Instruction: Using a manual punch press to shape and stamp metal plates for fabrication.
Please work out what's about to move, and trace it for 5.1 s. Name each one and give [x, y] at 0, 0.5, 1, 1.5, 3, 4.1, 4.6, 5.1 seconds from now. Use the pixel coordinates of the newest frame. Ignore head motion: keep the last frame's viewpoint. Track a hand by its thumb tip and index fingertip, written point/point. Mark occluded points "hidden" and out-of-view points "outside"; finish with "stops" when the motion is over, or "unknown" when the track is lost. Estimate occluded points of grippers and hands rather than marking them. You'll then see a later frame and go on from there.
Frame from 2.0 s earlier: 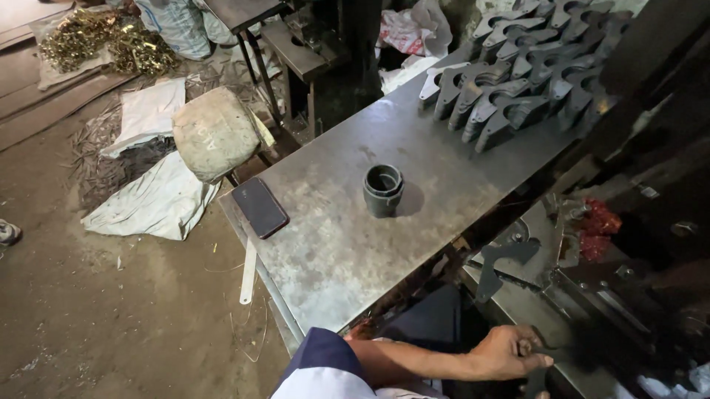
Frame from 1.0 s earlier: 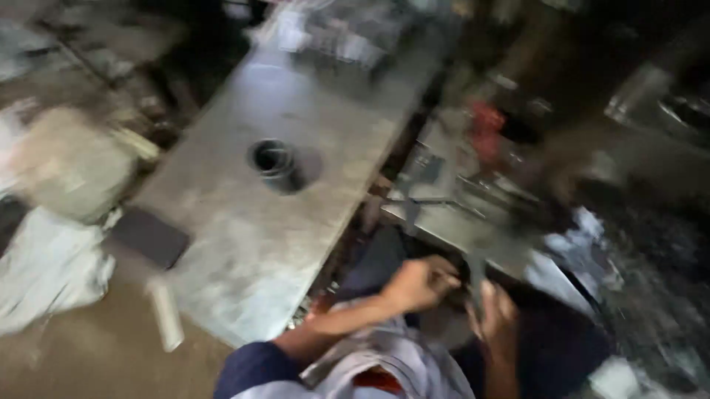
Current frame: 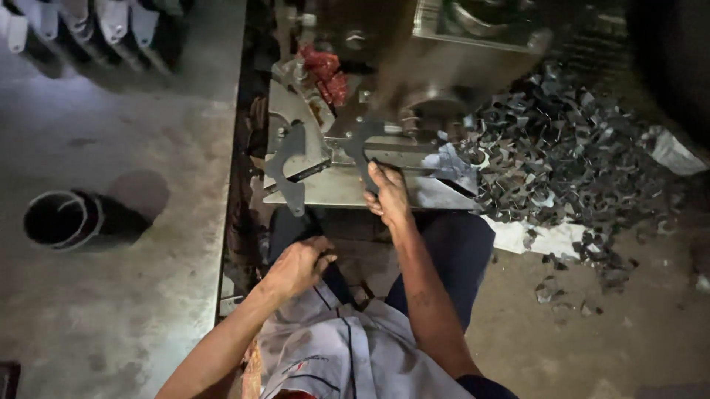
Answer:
dark curved metal plate: [359, 150] [376, 158] [391, 159] [373, 151] [357, 143] [382, 159] [387, 147] hidden
left hand: [332, 260]/[328, 250] [325, 239]/[323, 228] [373, 160]/[377, 151] [344, 166]/[342, 153] [339, 189]/[336, 183] [290, 201]/[277, 185] unknown
right hand: [372, 166]/[366, 180] [404, 161]/[372, 175] [416, 177]/[396, 172] [376, 186]/[372, 180] [350, 189]/[345, 180] [358, 196]/[355, 176] [364, 175]/[371, 151] [475, 174]/[464, 170]

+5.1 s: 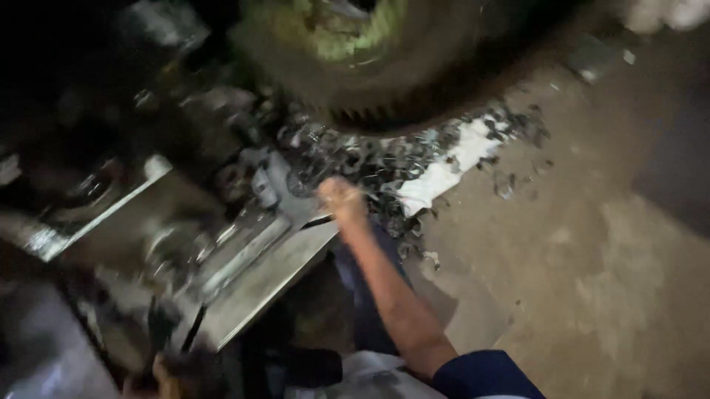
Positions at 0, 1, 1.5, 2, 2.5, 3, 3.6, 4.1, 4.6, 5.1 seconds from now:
dark curved metal plate: [164, 327] [165, 285] [169, 284] [171, 285] [190, 287] [226, 221] [226, 214] [231, 242] hidden hidden
dark curved metal plate: hidden [151, 335] [151, 335] [151, 335] [151, 335] [151, 335] [146, 325] [136, 332] [211, 279] [200, 269]
left hand: [161, 357]/[160, 360] [211, 296]/[210, 297] [214, 294]/[209, 294] [214, 288]/[183, 280] [211, 274]/[211, 268] [226, 287]/[226, 282] [153, 336]/[139, 353] [142, 340]/[138, 355] [189, 275]/[194, 291] [187, 272]/[195, 286]
right hand: [320, 196]/[313, 196] [223, 260]/[236, 279] [219, 261]/[229, 279] [250, 229]/[233, 266] [245, 262]/[236, 267] [238, 251]/[226, 251] [222, 250]/[219, 220] [264, 223]/[267, 213] [228, 280]/[228, 289] [218, 276]/[223, 288]

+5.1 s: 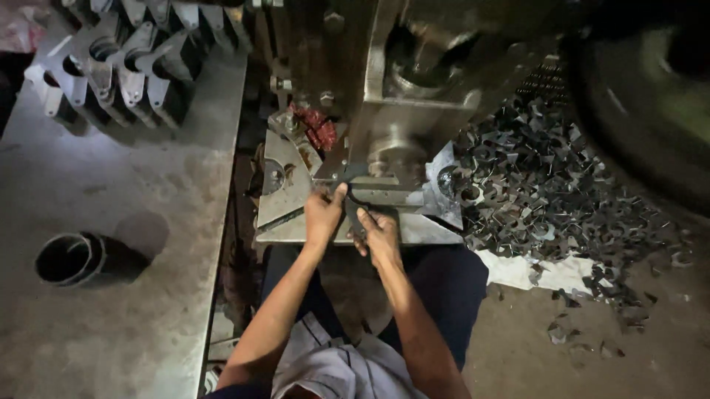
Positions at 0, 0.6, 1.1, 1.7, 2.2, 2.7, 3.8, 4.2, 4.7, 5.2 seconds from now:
dark curved metal plate: [349, 194] [368, 192] [368, 197] [411, 181] [410, 180] [432, 222] hidden hidden hidden hidden
left hand: [343, 188]/[336, 202] [357, 210]/[355, 191] [355, 204]/[354, 200] [362, 215]/[364, 212] [361, 214]/[359, 212] [359, 218]/[356, 215] [314, 253]/[316, 246] [316, 261]/[312, 255] [322, 273]/[321, 263] [323, 275]/[328, 251]
right hand: [360, 210]/[353, 221] [398, 201]/[378, 207] [385, 221]/[377, 220] [394, 207]/[385, 200] [395, 192]/[412, 173] [438, 217]/[438, 211] [375, 247]/[375, 252] [300, 233]/[301, 225] [212, 162]/[219, 126] [180, 148]/[180, 100]

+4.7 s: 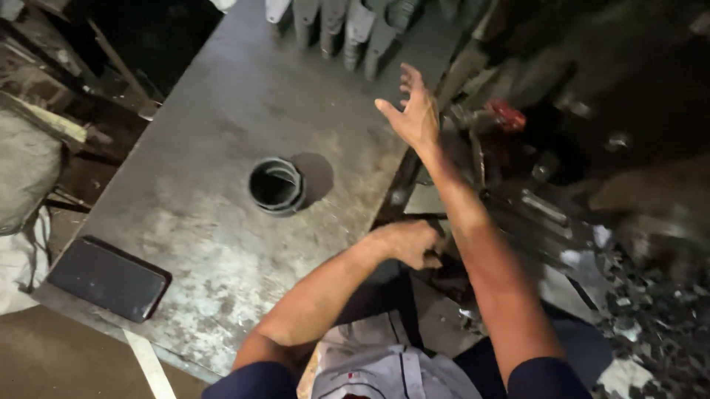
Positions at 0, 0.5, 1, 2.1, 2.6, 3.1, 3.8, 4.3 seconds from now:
stack of curved metal plates: [390, 28] [390, 28] [382, 40] [367, 189] [376, 196] [351, 175] [417, 191] [433, 172]
left hand: [436, 267]/[437, 255] [438, 270]/[453, 250] [436, 268]/[444, 254] [415, 323]/[422, 303] [391, 179]/[366, 145] [353, 169]/[330, 161] [423, 195]/[404, 183] [441, 167]/[430, 149]
right hand: [379, 103]/[404, 65] [350, 71]/[383, 17] [378, 82]/[392, 36] [372, 241]/[377, 199] [394, 231]/[402, 204] [362, 213]/[374, 217] [414, 239]/[409, 238] [444, 230]/[430, 220]

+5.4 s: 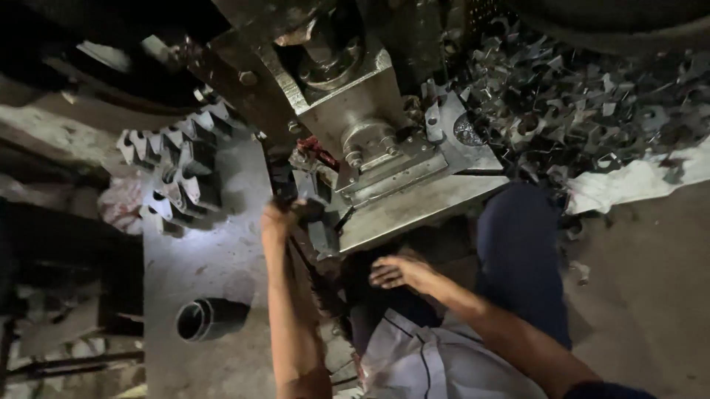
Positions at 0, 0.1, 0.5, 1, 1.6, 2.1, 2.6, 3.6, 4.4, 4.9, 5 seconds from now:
stack of curved metal plates: [313, 214] [311, 214] [290, 209] stops
dark curved metal plate: hidden hidden [301, 199] [364, 208] [350, 190] [346, 186] [360, 179] [394, 158] [389, 155] hidden hidden
left hand: [304, 205]/[296, 204] [300, 208]/[291, 212] [286, 201]/[283, 206] [354, 204]/[348, 214] [346, 204]/[349, 208] [350, 206]/[347, 206] [357, 198]/[341, 180] [369, 205]/[370, 200] [282, 213]/[267, 225] [262, 211]/[266, 216] [257, 208]/[262, 214]
right hand: [385, 259]/[374, 266] [399, 258]/[390, 264] [396, 262]/[389, 266] [385, 227]/[376, 243] [369, 195]/[369, 212] [366, 193]/[367, 211] [393, 173]/[366, 200] [381, 191]/[371, 187] [382, 174]/[388, 160] [497, 133]/[486, 134] [462, 161]/[453, 159]

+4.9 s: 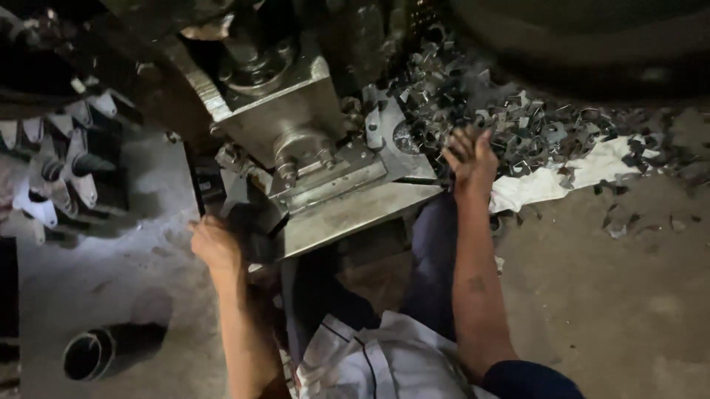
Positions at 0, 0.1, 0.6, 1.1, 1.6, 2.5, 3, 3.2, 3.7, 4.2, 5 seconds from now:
dark curved metal plate: [231, 205] [231, 208] [323, 214] [316, 202] [317, 206] [322, 197] [356, 165] [357, 167] [372, 162] [389, 194] hidden
dark curved metal plate: hidden hidden hidden hidden hidden hidden hidden hidden hidden [234, 212] [321, 205]
left hand: [218, 221]/[223, 226] [213, 218]/[218, 224] [313, 207]/[307, 211] [319, 218]/[317, 220] [319, 222]/[318, 221] [325, 205]/[323, 199] [331, 216]/[332, 211] [331, 218]/[330, 214] [252, 214]/[234, 205] [232, 222]/[219, 234] [314, 204]/[317, 216]
right hand: [464, 137]/[453, 137] [433, 163]/[423, 162] [341, 225]/[337, 239] [336, 206]/[337, 224] [331, 205]/[334, 222] [349, 211]/[343, 214] [343, 202]/[333, 199] [344, 201]/[334, 198] [349, 191]/[365, 162] [394, 179]/[395, 178] [334, 206]/[333, 221]

